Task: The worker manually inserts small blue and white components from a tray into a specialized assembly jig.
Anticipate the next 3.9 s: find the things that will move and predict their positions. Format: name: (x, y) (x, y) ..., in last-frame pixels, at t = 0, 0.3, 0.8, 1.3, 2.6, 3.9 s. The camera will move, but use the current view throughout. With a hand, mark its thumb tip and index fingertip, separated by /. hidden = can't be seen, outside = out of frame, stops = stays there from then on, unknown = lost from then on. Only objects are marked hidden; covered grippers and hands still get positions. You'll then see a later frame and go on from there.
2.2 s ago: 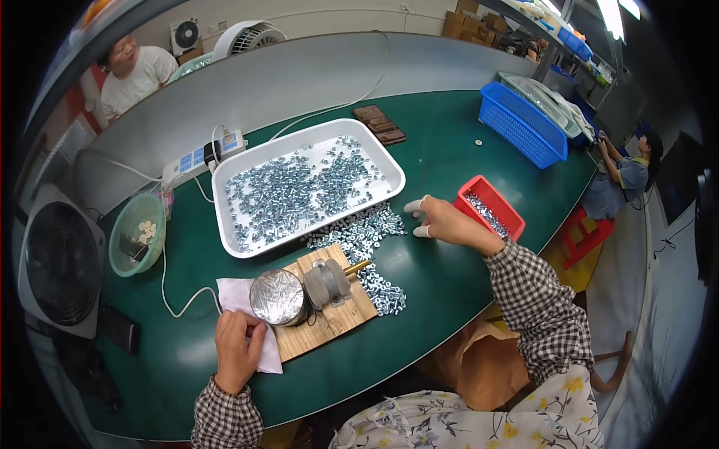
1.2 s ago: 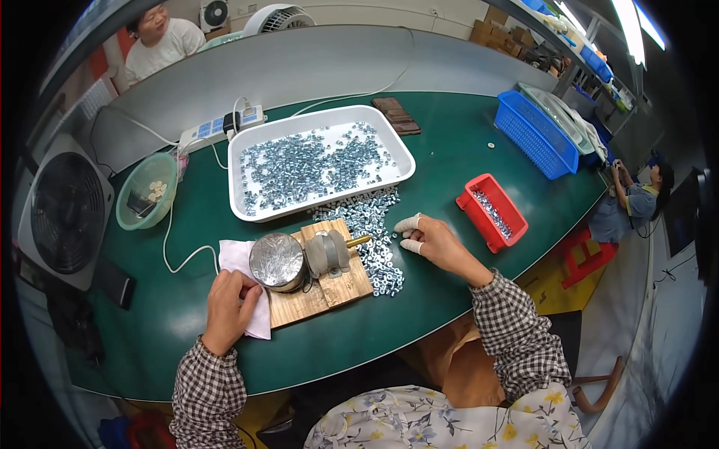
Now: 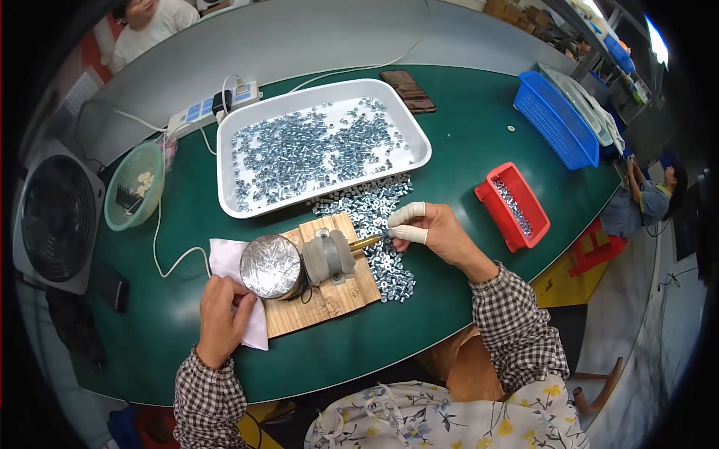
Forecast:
small silver metal nut: hidden hidden hidden hidden (406, 231) (374, 232)
right hand: (394, 231)/(388, 227) (393, 234)/(389, 230) (394, 239)/(391, 231) (394, 234)/(391, 228) (415, 236)/(411, 225) (380, 233)/(373, 229)

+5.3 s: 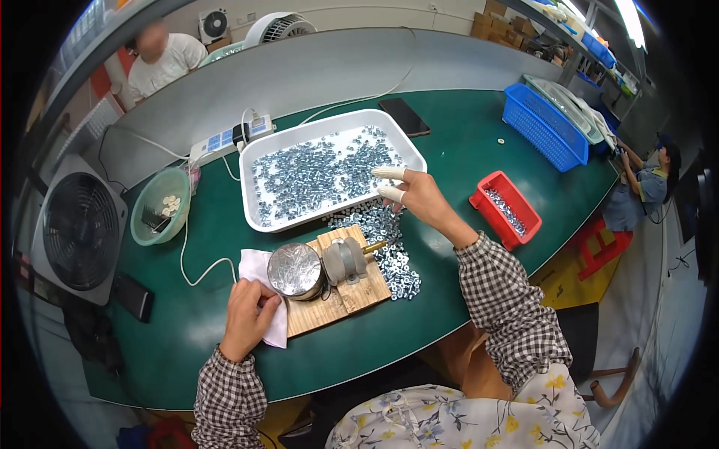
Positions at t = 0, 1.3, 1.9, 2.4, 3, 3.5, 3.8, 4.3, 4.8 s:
small silver metal nut: hidden hidden hidden hidden hidden (402, 224) (402, 230) (394, 243) (380, 246)
right hand: (385, 196)/(385, 194) (403, 238)/(400, 233) (400, 244)/(397, 238) (398, 244)/(396, 238) (399, 195)/(399, 189) (406, 226)/(409, 219) (405, 231)/(404, 228) (400, 242)/(397, 238) (384, 246)/(381, 242)

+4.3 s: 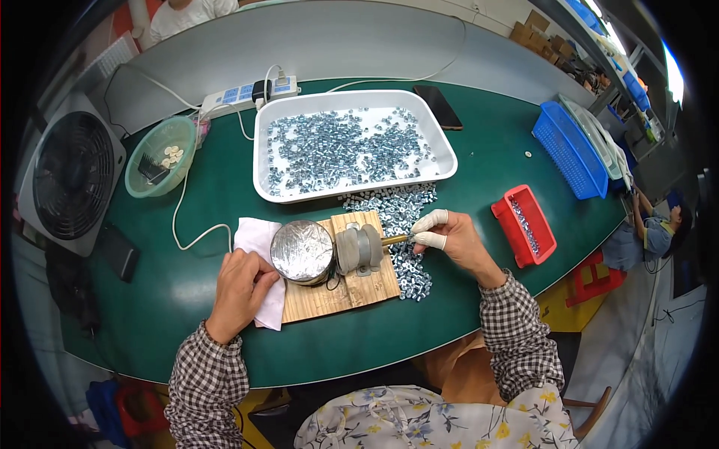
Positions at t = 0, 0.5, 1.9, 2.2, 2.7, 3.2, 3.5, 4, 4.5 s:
small silver metal nut: (410, 237) (394, 237) hidden hidden hidden hidden hidden hidden hidden
small silver metal nut: hidden hidden hidden (413, 237) (422, 224) (408, 239) stops
left hand: (274, 277)/(266, 277) (261, 284)/(255, 283) (260, 289)/(253, 286) (262, 290)/(254, 288) (261, 292)/(252, 289) (262, 291)/(255, 288) (261, 290)/(254, 286) (265, 282)/(258, 280) (272, 285)/(263, 284)
right hand: (417, 238)/(414, 232) (399, 238)/(396, 233) (416, 242)/(415, 232) (418, 245)/(416, 235) (426, 229)/(423, 219) (415, 242)/(405, 234) stops

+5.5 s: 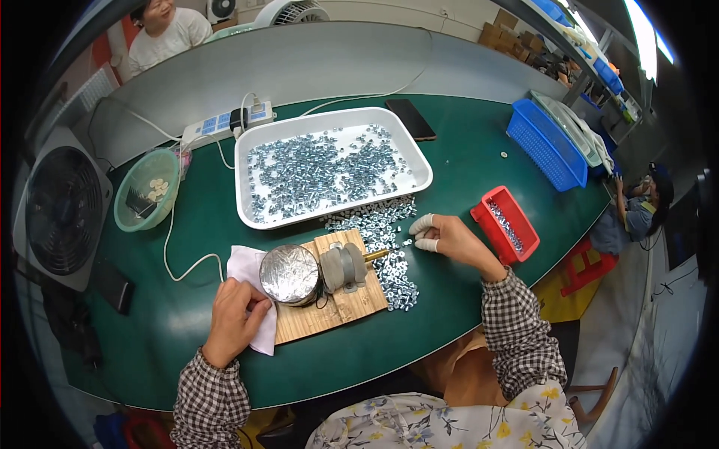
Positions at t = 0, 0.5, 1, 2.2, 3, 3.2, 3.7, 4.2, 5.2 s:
small silver metal nut: (408, 242) (402, 235) (385, 254) (382, 254) (395, 251) (394, 252) (389, 251) hidden hidden
right hand: (415, 239)/(412, 230) (405, 239)/(404, 236) (391, 254)/(382, 248) (391, 254)/(386, 251) (400, 253)/(399, 249) (399, 255)/(397, 250) (394, 250)/(392, 251) (406, 205)/(402, 198) (408, 240)/(407, 232)

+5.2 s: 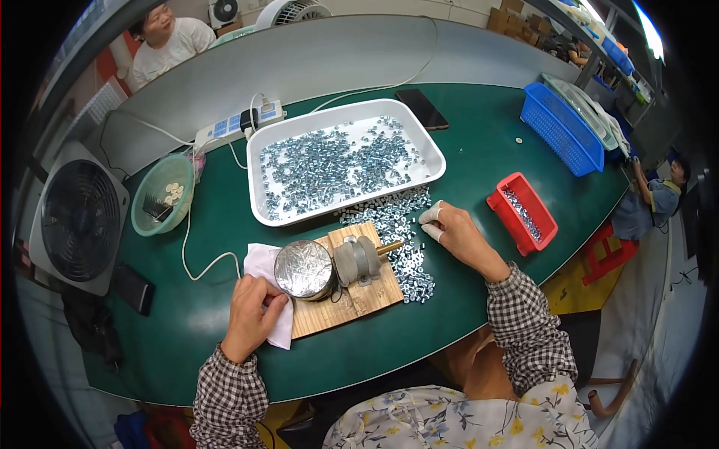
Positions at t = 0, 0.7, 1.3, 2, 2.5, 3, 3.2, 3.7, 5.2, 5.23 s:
small silver metal nut: (420, 224) (402, 243) (395, 244) (401, 181) hidden hidden hidden hidden hidden hidden
small silver metal nut: hidden hidden hidden hidden (412, 221) (410, 237) (408, 237) (407, 241) hidden hidden
right hand: (424, 230)/(423, 221) (409, 241)/(406, 238) (400, 245)/(397, 243) (408, 188)/(404, 184) (417, 224)/(417, 216) (415, 234)/(410, 232) (414, 238)/(408, 236) (412, 242)/(408, 238) (418, 251)/(419, 239) (415, 248)/(416, 237)

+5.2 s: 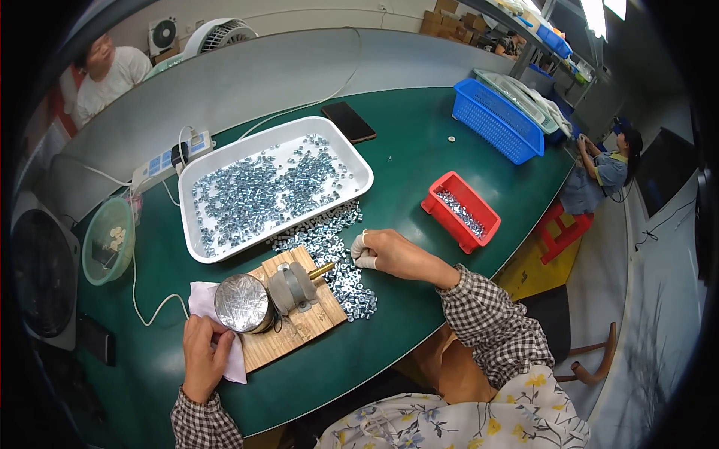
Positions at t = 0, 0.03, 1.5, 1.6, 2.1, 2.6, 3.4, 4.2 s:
small silver metal nut: (354, 260) (351, 258) (347, 259) (345, 259) (331, 262) (332, 236) hidden hidden
left hand: (227, 338)/(218, 338) (227, 338)/(218, 338) (233, 333)/(225, 334) (232, 333)/(225, 334) (226, 338)/(218, 338) (218, 333)/(212, 335) (212, 323)/(206, 325) (206, 312)/(199, 314)
right hand: (358, 267)/(357, 254) (354, 264)/(354, 253) (351, 259)/(347, 256) (350, 260)/(346, 257) (338, 260)/(335, 258) (330, 238)/(330, 237) (336, 250)/(336, 241) (356, 240)/(354, 233)

